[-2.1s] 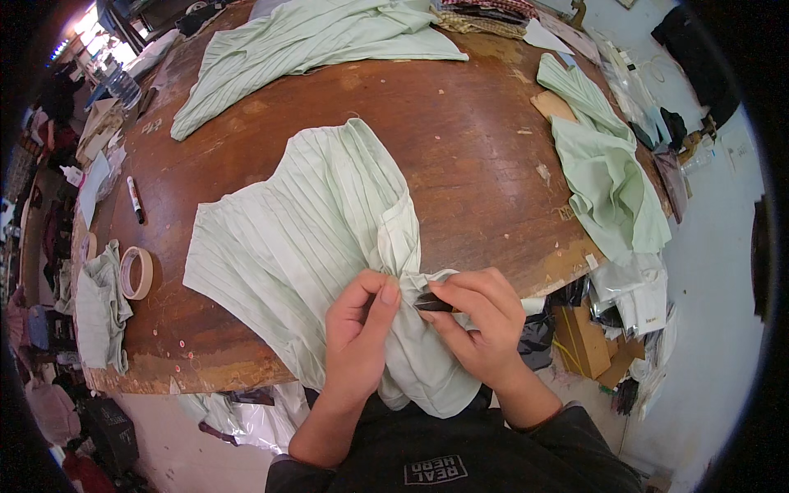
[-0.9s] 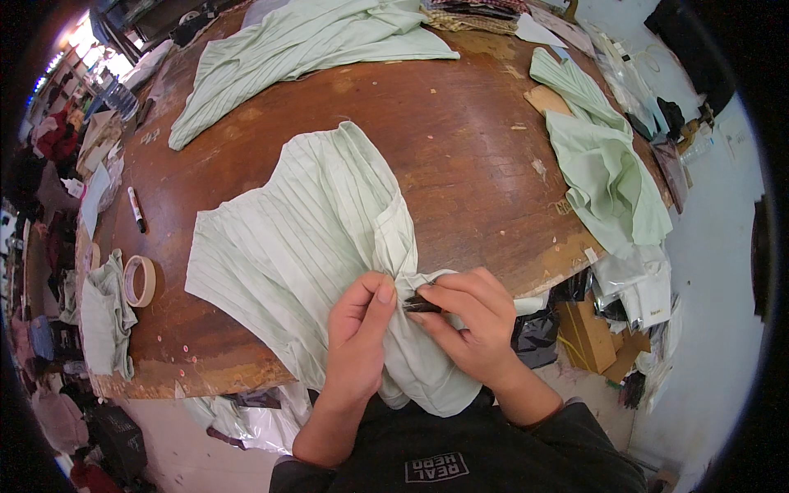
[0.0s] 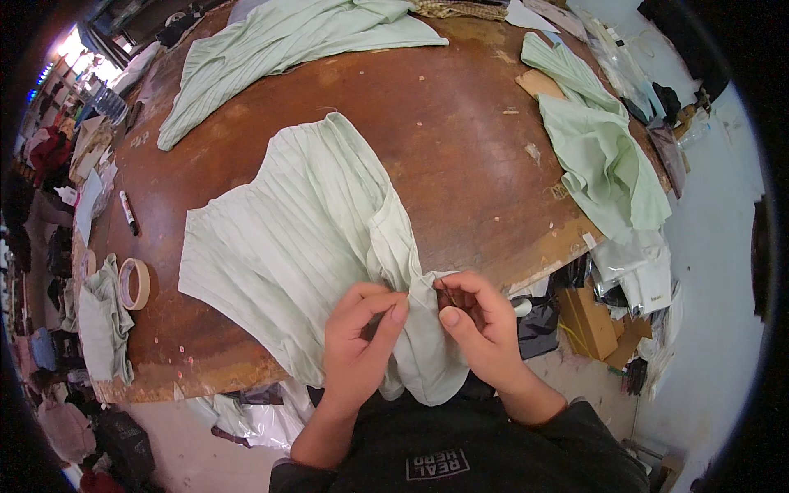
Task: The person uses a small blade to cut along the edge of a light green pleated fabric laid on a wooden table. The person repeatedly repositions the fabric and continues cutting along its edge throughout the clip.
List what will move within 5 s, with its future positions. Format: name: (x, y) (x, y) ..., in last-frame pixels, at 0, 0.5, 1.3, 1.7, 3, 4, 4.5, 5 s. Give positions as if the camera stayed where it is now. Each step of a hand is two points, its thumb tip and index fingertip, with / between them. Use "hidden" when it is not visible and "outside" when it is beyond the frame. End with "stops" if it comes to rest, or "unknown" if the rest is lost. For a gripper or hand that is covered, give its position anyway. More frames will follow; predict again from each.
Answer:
black and yellow thread snips: (451, 299) (444, 344) (449, 272) (445, 261) (443, 324) (452, 314) (480, 313) (461, 333)
left hand: (400, 309)/(398, 298) (407, 297)/(406, 300) (395, 290)/(402, 285) (390, 282)/(396, 282) (401, 283)/(410, 296) (399, 285)/(411, 281) (404, 279)/(413, 280) (416, 283)/(422, 285)
right hand: (442, 313)/(440, 283) (445, 330)/(420, 326) (418, 270)/(424, 269) (419, 262)/(419, 243) (442, 305)/(418, 314) (420, 319)/(429, 273) (438, 306)/(448, 276) (446, 309)/(442, 287)

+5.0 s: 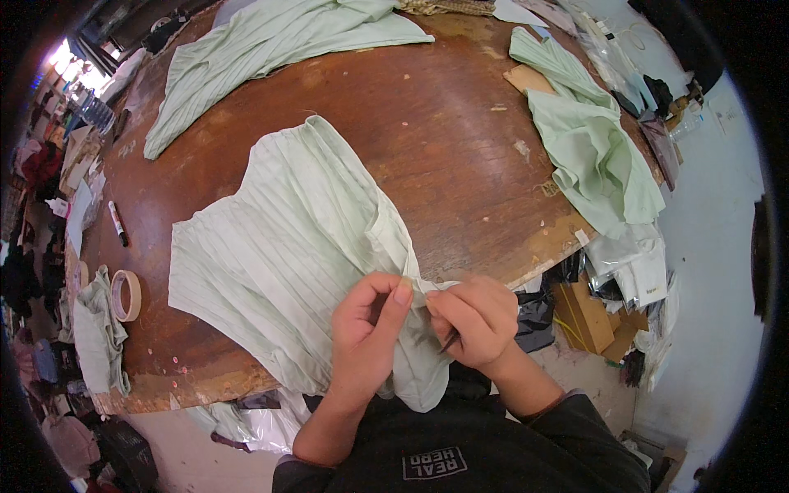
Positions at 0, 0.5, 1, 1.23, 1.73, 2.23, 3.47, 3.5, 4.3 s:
black and yellow thread snips: (451, 338) (456, 315) (436, 298) (434, 299) (445, 295) (488, 300) (447, 338) (448, 338) (445, 349)
left hand: (405, 289)/(411, 290) (393, 281)/(394, 285) unknown
right hand: (436, 313)/(431, 292) (428, 329)/(439, 290) (428, 309)/(436, 288) (426, 307)/(434, 288) (430, 306)/(441, 285) (451, 296)/(459, 276) (444, 312)/(427, 328) (444, 312)/(427, 328) (419, 346)/(424, 323)

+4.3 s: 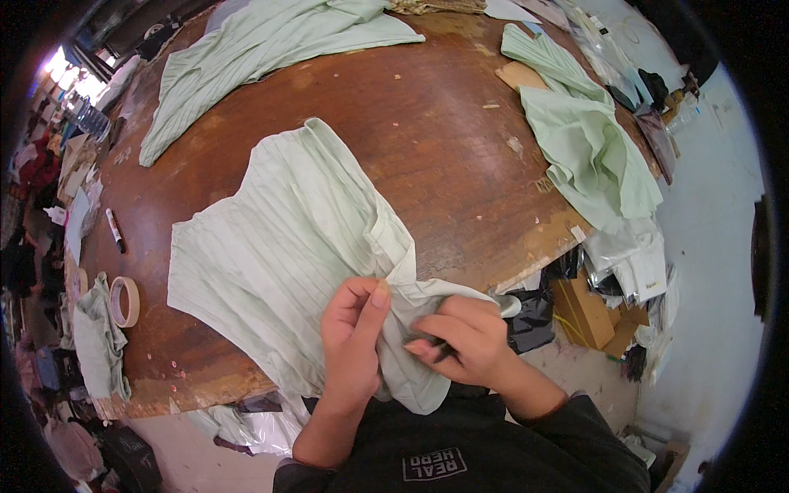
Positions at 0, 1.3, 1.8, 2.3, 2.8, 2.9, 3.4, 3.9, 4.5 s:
light green pleated fabric: (306, 251) (306, 250) (305, 249) (305, 248) (306, 250) (306, 251) (295, 253) (296, 270) (290, 266)
black and yellow thread snips: (439, 349) (465, 311) (440, 304) (436, 304) (445, 320) (440, 321) (442, 334) (426, 335) (428, 297)
left hand: (382, 290)/(386, 290) (390, 293)/(377, 294) (396, 298)/(380, 298) (396, 298)/(382, 299) (382, 300)/(363, 279) (376, 304)/(361, 281) (351, 247)/(370, 247) (379, 278)/(384, 258) (382, 285)/(382, 268)
right hand: (412, 347)/(417, 323) (436, 327)/(454, 289) (432, 319)/(443, 288) (433, 315)/(442, 292) (425, 319)/(434, 289) (422, 321)/(428, 295) (438, 302)/(441, 293) (421, 316)/(422, 301) (416, 307)/(425, 288)

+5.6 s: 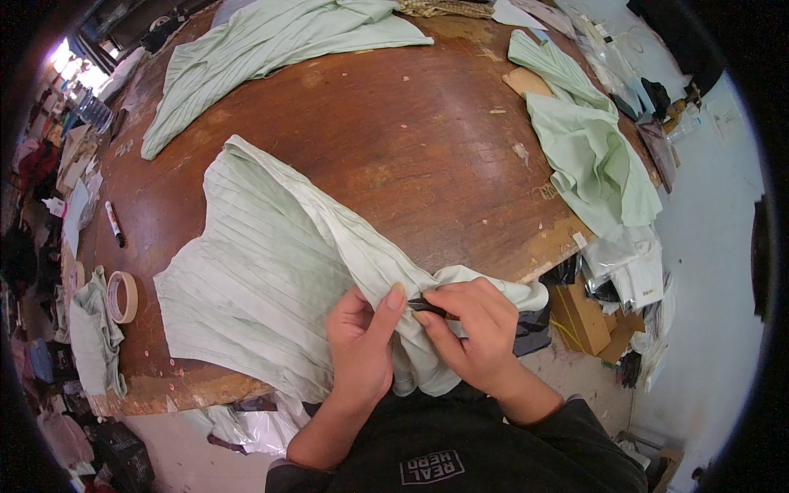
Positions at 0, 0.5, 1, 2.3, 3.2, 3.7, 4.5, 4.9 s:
black and yellow thread snips: (430, 307) (483, 315) (467, 298) (454, 302) (437, 305) (495, 295) (443, 327) (440, 324)
left hand: (395, 291)/(397, 274) (386, 293)/(380, 265) (406, 288)/(402, 276) (406, 291)/(402, 275) unknown
right hand: (421, 316)/(433, 297) (441, 310)/(456, 281) (434, 298)/(438, 285) (447, 312)/(459, 285) (440, 314)/(449, 294) (477, 304)/(485, 275) (451, 322)/(433, 321) (444, 319)/(431, 321)

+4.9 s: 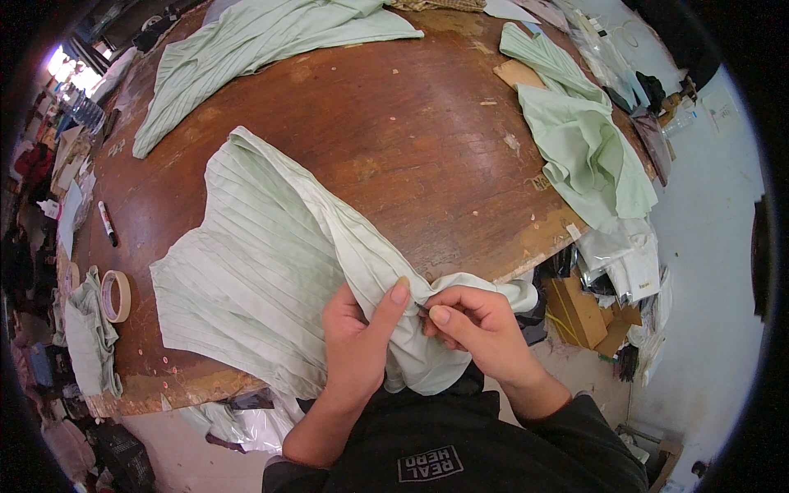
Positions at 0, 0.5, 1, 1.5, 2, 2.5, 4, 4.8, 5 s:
black and yellow thread snips: (430, 317) (431, 335) (454, 327) (448, 304) (440, 308) (443, 310) (454, 338) (458, 318) (456, 350)
left hand: (400, 285)/(399, 273) (393, 286)/(395, 273) (385, 295)/(382, 273) (397, 289)/(394, 271) (401, 292)/(398, 277) (405, 292)/(402, 277) (408, 295)/(404, 286) (390, 301)/(388, 281) (403, 295)/(399, 272)
right hand: (433, 312)/(421, 314) (419, 346)/(416, 311) (431, 313)/(431, 295) (437, 322)/(447, 287) (433, 320)/(440, 299) (436, 320)/(442, 301) (446, 316)/(431, 327) (431, 320)/(439, 288) (436, 332)/(435, 322)

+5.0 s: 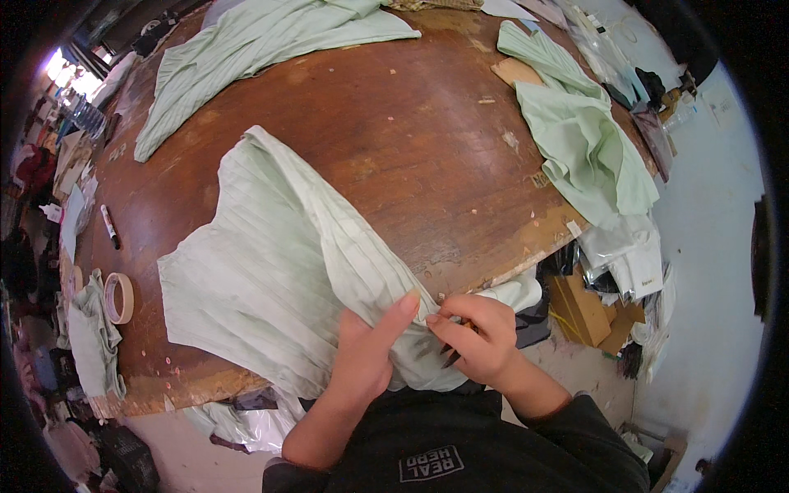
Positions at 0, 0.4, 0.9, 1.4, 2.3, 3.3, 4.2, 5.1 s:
light green pleated fabric: (303, 260) (299, 267) (292, 276) (291, 275) (296, 274) (303, 274) (298, 272) (294, 283)
black and yellow thread snips: (455, 349) (467, 336) (478, 308) (435, 288) (426, 291) (438, 297) (455, 327) (464, 277)
left hand: (401, 294)/(396, 272) (379, 257)/(362, 221) (377, 269)/(364, 245) (380, 278)/(371, 259) (390, 281)/(378, 264) (389, 281)/(379, 263) (384, 280)/(379, 266) (382, 291)/(370, 268)
right hand: (435, 331)/(434, 322) (456, 308)/(449, 286) (443, 320)/(445, 281) (431, 301)/(439, 271) (432, 299)/(436, 277) (433, 300)/(446, 271) (433, 306)/(435, 291) (446, 296)/(457, 259)

